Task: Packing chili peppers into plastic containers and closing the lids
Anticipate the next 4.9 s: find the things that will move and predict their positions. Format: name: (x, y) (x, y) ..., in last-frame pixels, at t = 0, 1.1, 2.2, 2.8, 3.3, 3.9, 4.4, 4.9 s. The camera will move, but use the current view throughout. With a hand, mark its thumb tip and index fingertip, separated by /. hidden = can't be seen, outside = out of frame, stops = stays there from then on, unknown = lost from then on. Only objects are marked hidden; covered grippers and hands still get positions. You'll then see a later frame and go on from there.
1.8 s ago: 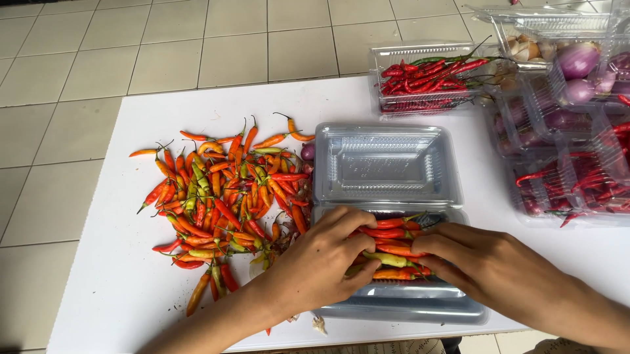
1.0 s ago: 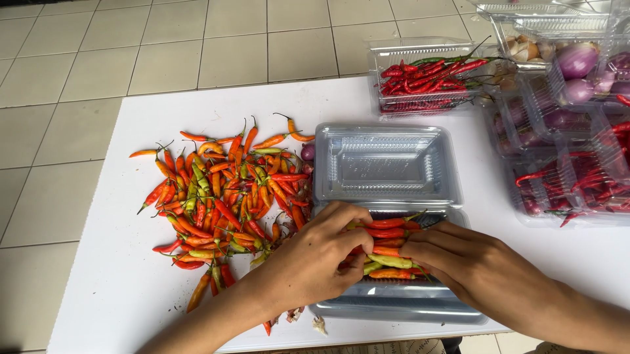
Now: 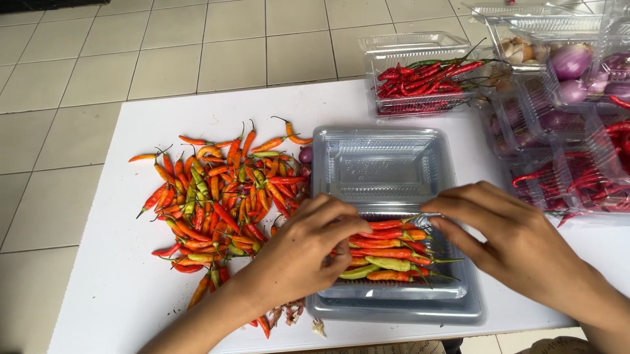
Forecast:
left hand: (343, 244)/(367, 232) (351, 235)/(363, 225) (368, 254)/(368, 241) (353, 261)/(373, 245) (372, 277)/(373, 262) (333, 245)/(338, 232) (253, 285)/(271, 278) (232, 325)/(244, 308)
right hand: (438, 229)/(424, 207) (404, 242)/(387, 229) (415, 283)/(406, 263) (398, 276)/(383, 261) (399, 286)/(380, 273) (418, 287)/(399, 270) (308, 327)/(316, 323) (251, 312)/(253, 318)

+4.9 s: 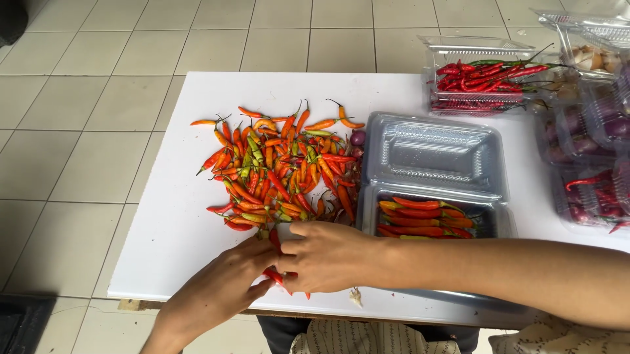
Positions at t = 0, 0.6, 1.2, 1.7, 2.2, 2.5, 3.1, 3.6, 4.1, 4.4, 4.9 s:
red chili pepper: (274, 276) (304, 229) (468, 224) (483, 211) (467, 212) (464, 211) (459, 207) (459, 208) hidden hidden hidden
orange-red chili pepper: (303, 288) (393, 218) hidden hidden hidden hidden hidden hidden hidden hidden hidden
left hand: (272, 281)/(284, 268) (299, 240)/(302, 223) (441, 227)/(462, 217) (474, 216)/(490, 203) (438, 214)/(463, 207) (450, 222)/(463, 212) (407, 210)/(438, 199) (407, 213)/(427, 206) (335, 175)/(347, 164) (300, 193)/(317, 190) (300, 205)/(305, 203)
right hand: (291, 272)/(292, 278) (399, 226)/(397, 215) (485, 231)/(468, 214) (487, 231)/(478, 199) (478, 229)/(482, 216) (470, 227)/(468, 218) (479, 225)/(462, 206) (490, 218)/(476, 199) (476, 222)/(464, 208) (447, 214)/(441, 203) (345, 156)/(330, 170)

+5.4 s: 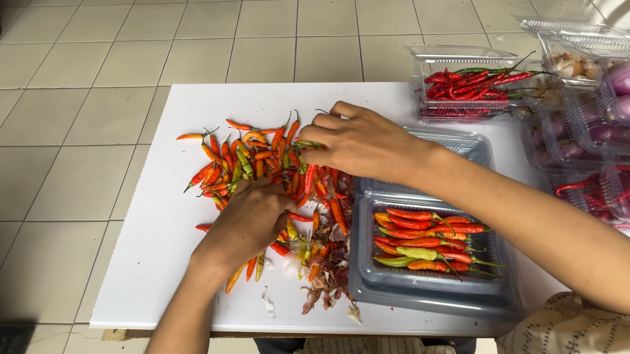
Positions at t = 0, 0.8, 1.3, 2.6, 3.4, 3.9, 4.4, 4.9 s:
slender red chili pepper: (297, 217) (364, 206) (441, 212) hidden hidden hidden hidden hidden
bright red chili pepper: (310, 178) (473, 244) (471, 238) (461, 239) (461, 235) (461, 235) hidden hidden
left hand: (287, 218)/(294, 213) (347, 213)/(358, 200) (447, 246)/(462, 243) (437, 250)/(451, 247) (438, 244)/(447, 227) (405, 236)/(418, 228) (274, 191)/(301, 182) (262, 202)/(285, 192)
right hand: (325, 160)/(318, 159) (497, 260)/(479, 233) (497, 252)/(472, 229) (492, 270)/(459, 259) (479, 244)/(474, 223) (466, 241)/(459, 218) (478, 242)/(460, 222) (345, 228)/(338, 230)

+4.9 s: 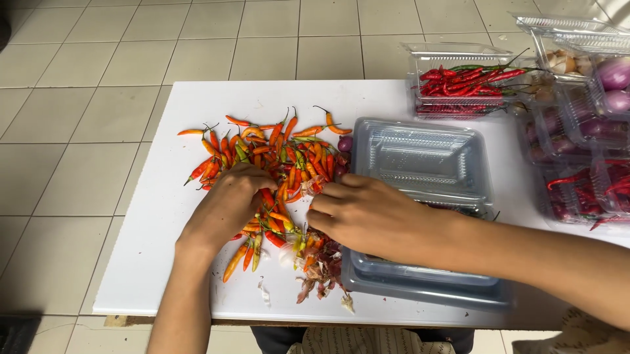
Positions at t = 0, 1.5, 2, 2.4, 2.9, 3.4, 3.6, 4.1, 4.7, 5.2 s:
plump red chili pepper: (267, 198) (291, 150) (447, 244) (464, 255) (452, 255) (436, 265) (439, 264) stops
left hand: (256, 196)/(279, 187) (281, 169)/(290, 142) (427, 247)/(451, 229) (482, 258)/(480, 243) (432, 245)/(434, 244) (430, 254)/(437, 251) (427, 257)/(438, 251) (414, 237)/(425, 214) (354, 182)/(372, 152) (353, 176)/(351, 145)
right hand: (335, 221)/(328, 222) (468, 254)/(445, 242) (472, 272)/(449, 246) (484, 273)/(486, 247) (482, 275)/(471, 257) (473, 281)/(448, 262) (480, 268)/(453, 254) (466, 258)/(451, 235) (493, 190)/(494, 158) (479, 194)/(477, 160)

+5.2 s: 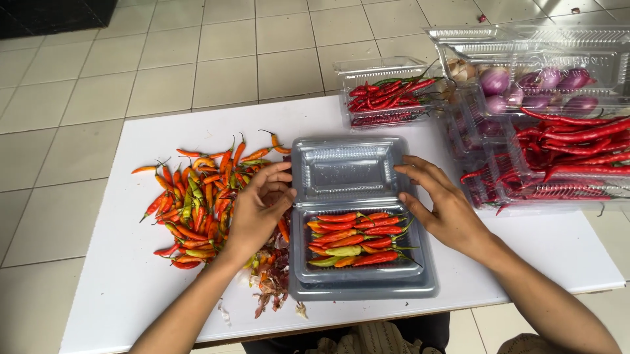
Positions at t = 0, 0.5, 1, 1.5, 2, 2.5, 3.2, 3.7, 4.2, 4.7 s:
clear plastic clamshell container: (354, 209) (354, 208) (359, 229) (358, 243) (360, 249) (344, 107) (366, 35) (409, 8) (402, 12) (376, 81)
clear container of long red chilies: (387, 94) (387, 94) (387, 94) (387, 94) (387, 94) (387, 94) (387, 94) (382, 90) (372, 103) (371, 115)
plump red chili pepper: (376, 259) (376, 259) (376, 259) (378, 263) (374, 269) (371, 134) (391, 56) hidden hidden hidden
left hand: (294, 193)/(290, 166) (290, 186)/(286, 162) (299, 200)/(304, 197) (309, 240)/(312, 203) (309, 255)/(302, 247) (280, 110)/(287, 123) (320, 60)/(330, 75) (333, 70)/(344, 49) (343, 78)/(355, 66) (316, 104)/(343, 86)
right hand: (404, 196)/(397, 167) (410, 193)/(401, 167) (406, 201)/(399, 189) (436, 210)/(401, 204) (418, 255)/(410, 195) (416, 125)/(422, 85) (410, 44)/(426, 31) (455, 8)/outside (447, 13)/(473, 1) (408, 82)/(433, 75)

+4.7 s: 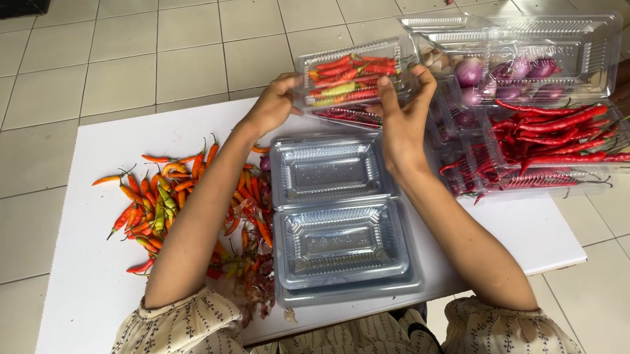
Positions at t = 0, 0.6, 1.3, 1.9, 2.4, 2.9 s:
clear plastic clamshell container: (352, 76) (359, 84) (355, 67) (361, 71) (361, 67) (364, 67)
clear container of long red chilies: (349, 112) (352, 115) (359, 103) stops
left hand: (291, 101)/(318, 81) (302, 59)/(317, 87) (304, 64)/(308, 93) (312, 64)/(320, 88) (311, 52)/(307, 84) (296, 43)/(306, 72)
right hand: (386, 79)/(410, 70) (394, 94)/(429, 74) (387, 111)/(413, 56) (392, 112)/(420, 61) (401, 110)/(406, 67) (389, 111)/(415, 62)

